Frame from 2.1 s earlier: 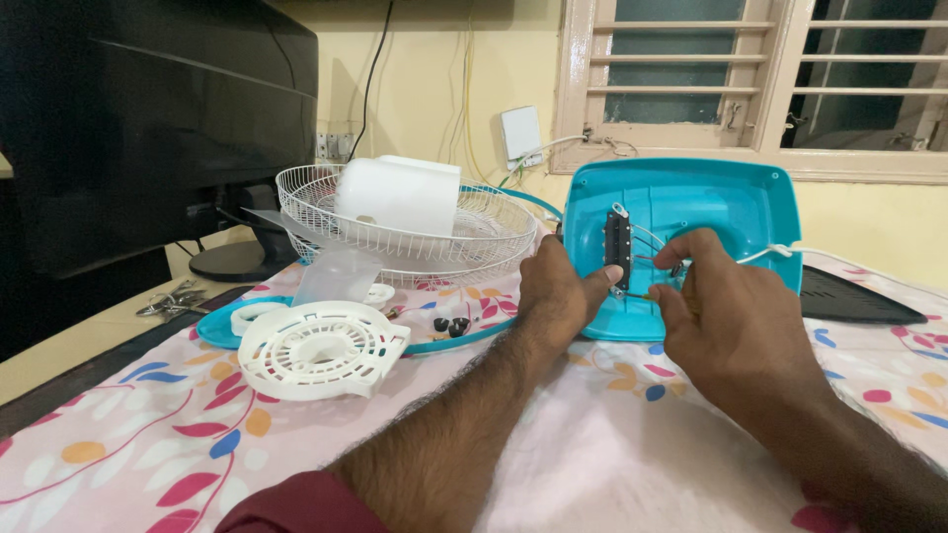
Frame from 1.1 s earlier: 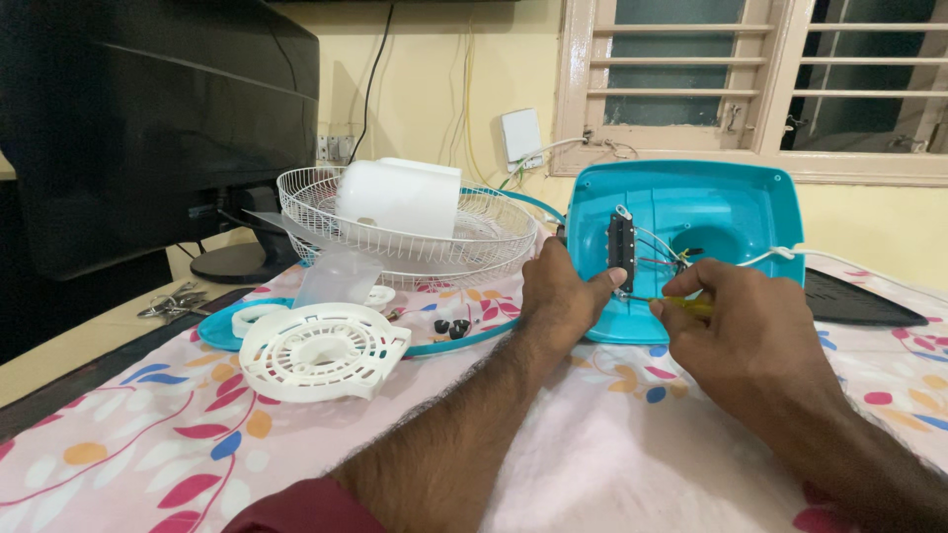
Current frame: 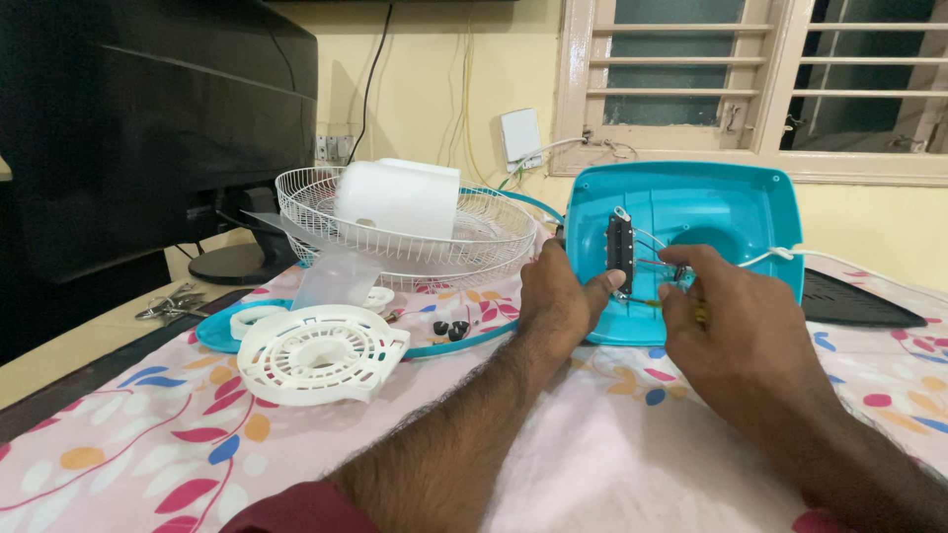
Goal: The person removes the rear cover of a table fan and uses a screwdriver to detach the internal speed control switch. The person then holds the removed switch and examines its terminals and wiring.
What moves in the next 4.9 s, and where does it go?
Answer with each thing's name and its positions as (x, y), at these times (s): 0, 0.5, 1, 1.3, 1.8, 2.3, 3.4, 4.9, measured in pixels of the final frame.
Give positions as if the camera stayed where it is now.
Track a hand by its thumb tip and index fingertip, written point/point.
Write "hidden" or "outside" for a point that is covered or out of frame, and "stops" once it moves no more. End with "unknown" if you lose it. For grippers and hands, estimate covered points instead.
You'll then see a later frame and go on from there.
yellow-handled screwdriver: (658, 303) (669, 305) (683, 273) (666, 271) (668, 269) (671, 277) (638, 272) (627, 279)
right hand: (662, 303)/(666, 268) (671, 327)/(655, 290) (657, 286)/(671, 305) (638, 290)/(624, 312) (625, 291)/(630, 306) (632, 306)/(644, 319) (607, 284)/(628, 290) (612, 291)/(623, 279)

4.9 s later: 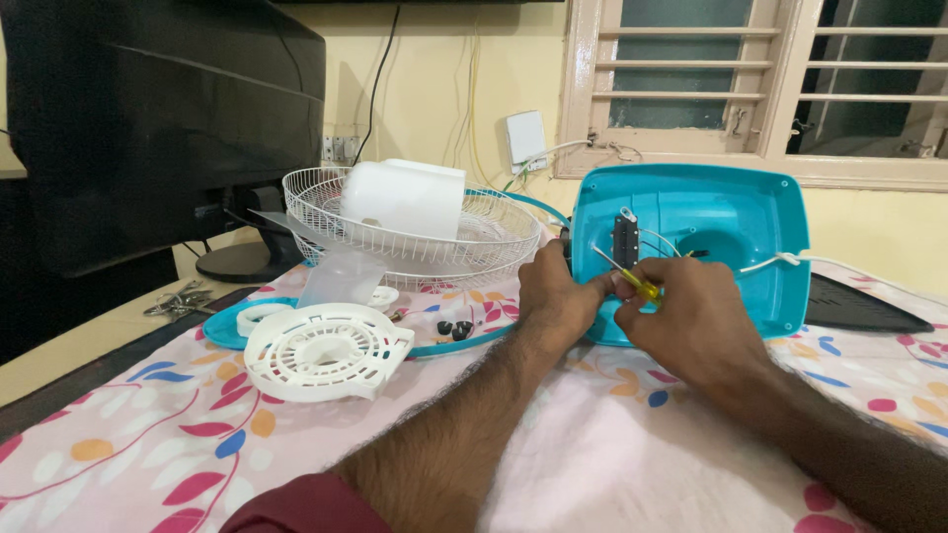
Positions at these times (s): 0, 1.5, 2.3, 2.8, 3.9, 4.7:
yellow-handled screwdriver: (634, 280) (659, 272) (672, 270) (657, 283) stops
small metal screw: hidden hidden (618, 276) hidden (473, 311) hidden
left hand: (620, 280)/(574, 252) (607, 267)/(563, 247) (606, 276)/(613, 280) (483, 269)/(488, 263) (463, 292)/(470, 295) (459, 315)/(476, 321)
right hand: (619, 291)/(630, 279) (619, 304)/(621, 296) (632, 274)/(623, 306) (608, 299)/(619, 326) (608, 311)/(618, 334) (612, 307)/(619, 327)

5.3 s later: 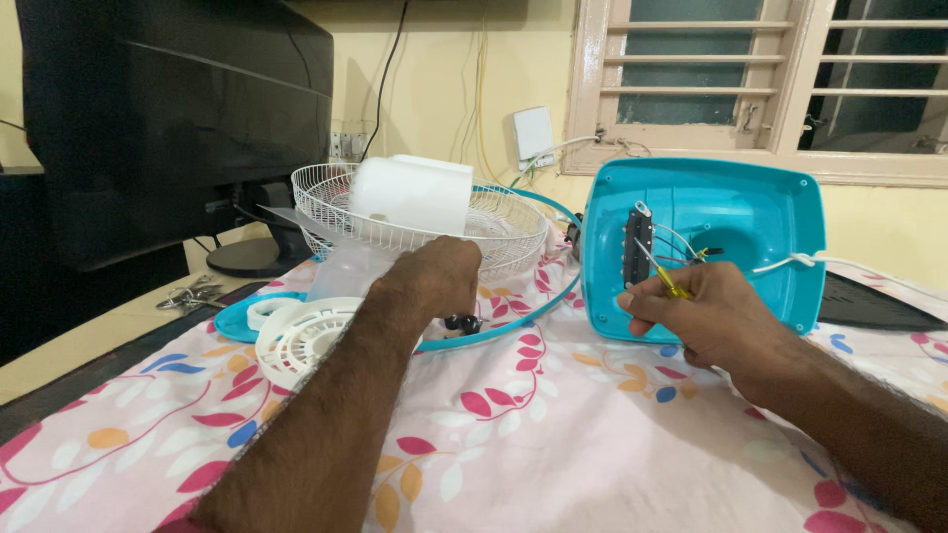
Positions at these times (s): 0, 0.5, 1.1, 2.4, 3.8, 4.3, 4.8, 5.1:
yellow-handled screwdriver: (665, 277) (664, 282) (709, 250) (669, 288) (670, 273) (706, 246) (693, 253) (682, 255)
black speed switch with white buttons: (637, 247) (637, 247) (637, 247) (637, 247) (620, 231) (619, 239) (628, 236) (632, 237)
teal plastic fan base: (704, 247) (704, 247) (704, 247) (679, 249) (685, 245) stops
left hand: (458, 305)/(459, 288) (473, 331)/(465, 311) (563, 223)/(556, 227) (585, 282)/(545, 259) (613, 254)/(599, 243) (606, 255)/(597, 251) (617, 254)/(602, 261) (614, 252)/(609, 254)
right hand: (621, 302)/(629, 316) (620, 305)/(625, 315) (660, 266)/(657, 275) (626, 313)/(627, 293) (622, 297)/(624, 297) (649, 263)/(653, 263) (636, 269)/(644, 266) (625, 278)/(662, 249)

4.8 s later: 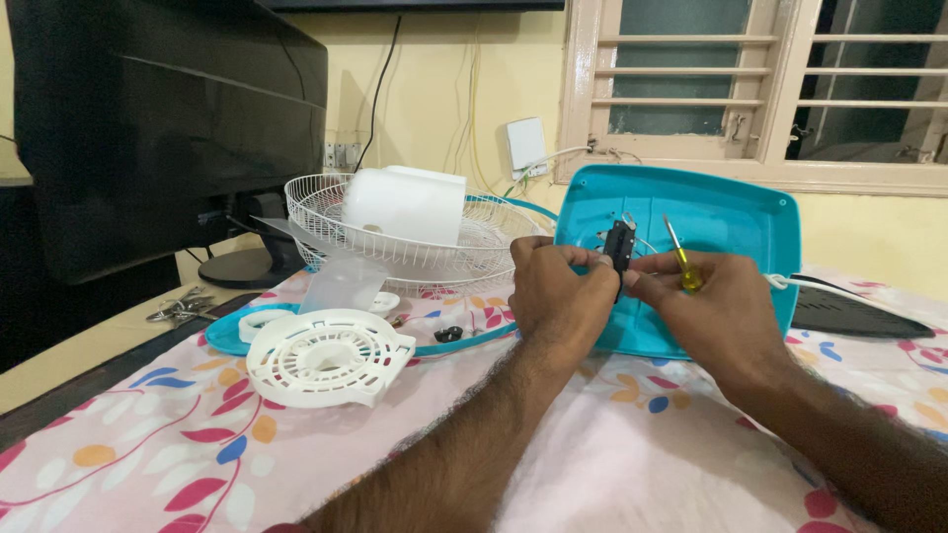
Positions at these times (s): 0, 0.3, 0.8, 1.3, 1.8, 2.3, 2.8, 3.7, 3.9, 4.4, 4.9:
yellow-handled screwdriver: (684, 264) (674, 266) (700, 255) (764, 285) (777, 295) (748, 265) (739, 287) (727, 249) (738, 278) (761, 249) (770, 248)
black speed switch with white buttons: (619, 252) (624, 252) (649, 289) (735, 261) (751, 266) (675, 279) (650, 282) (669, 276) (650, 264) (642, 263) (647, 269)
left hand: (610, 265)/(595, 271) (607, 263)/(602, 265) (586, 279)/(540, 256) (564, 281)/(540, 267) (579, 260)/(559, 226) (644, 254)/(645, 282) (626, 237)/(612, 268) (636, 246)/(639, 283) (616, 244)/(626, 276) (604, 250)/(617, 277) (608, 257)/(620, 281)
right hand: (628, 280)/(637, 276) (618, 288)/(654, 260) (665, 268)/(651, 277) (757, 258)/(713, 249) (774, 278)/(744, 271) (679, 306)/(689, 293) (709, 262)/(675, 263) (695, 226)/(680, 281) (718, 221)/(691, 260) (695, 259)/(692, 245) (703, 248)/(696, 243)

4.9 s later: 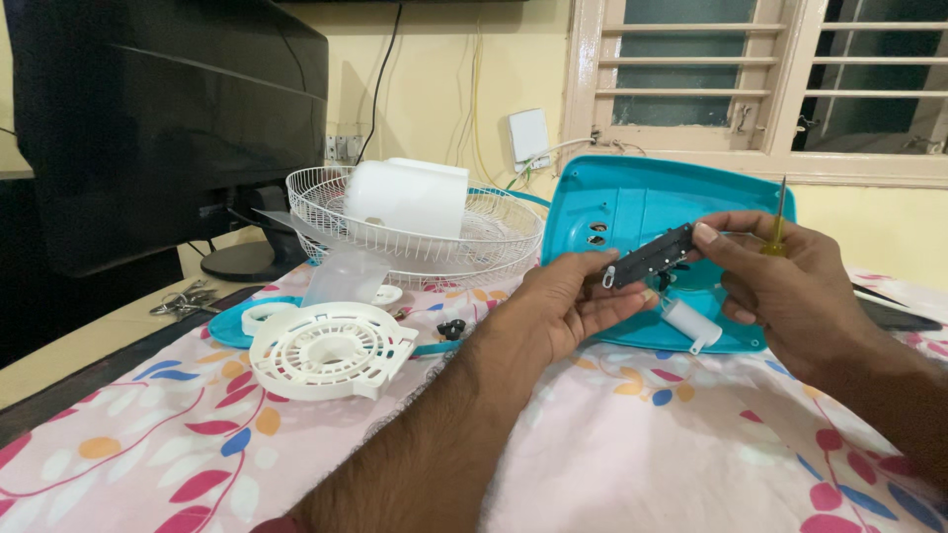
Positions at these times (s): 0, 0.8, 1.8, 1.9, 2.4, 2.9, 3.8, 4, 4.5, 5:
yellow-handled screwdriver: (776, 237) (770, 239) (779, 240) (776, 243) (747, 248) (762, 244) (755, 251) (748, 257) (729, 261) (731, 265)
left hand: (611, 248)/(624, 271) (642, 247)/(644, 274) (637, 247)/(637, 277) (634, 244)/(634, 275) (645, 246)/(641, 249) (645, 255)/(635, 234) (628, 260)/(623, 240) (627, 266)/(623, 240) (622, 274)/(624, 247) (624, 281)/(630, 247)
right hand: (708, 237)/(701, 233) (721, 237)/(712, 240) (709, 249)/(702, 249) (708, 246)/(698, 243) (678, 278)/(682, 236) (679, 271)/(684, 239) (680, 270)/(671, 254) (679, 280)/(676, 262) (663, 283)/(665, 265) (657, 293)/(655, 262)

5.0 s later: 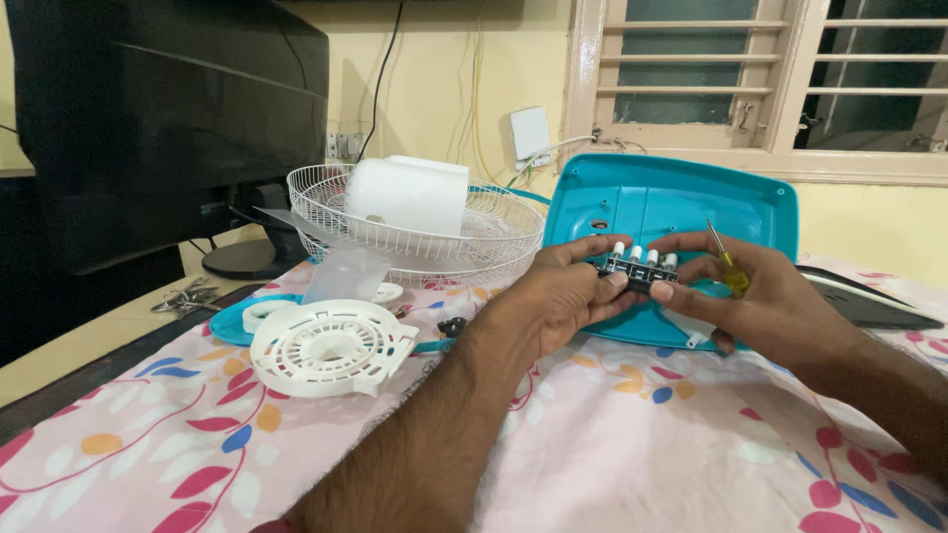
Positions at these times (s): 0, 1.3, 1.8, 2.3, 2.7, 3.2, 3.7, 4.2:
black speed switch with white buttons: (640, 271) (642, 268) (658, 270) (663, 267) (665, 267) (663, 268) (660, 272) (662, 277)
right hand: (656, 293)/(654, 261) (654, 287)/(655, 249) (656, 286)/(648, 259) (666, 273)/(658, 261) (663, 276)/(657, 253) (660, 287)/(658, 258) (660, 297)/(662, 262) (669, 312)/(663, 264)

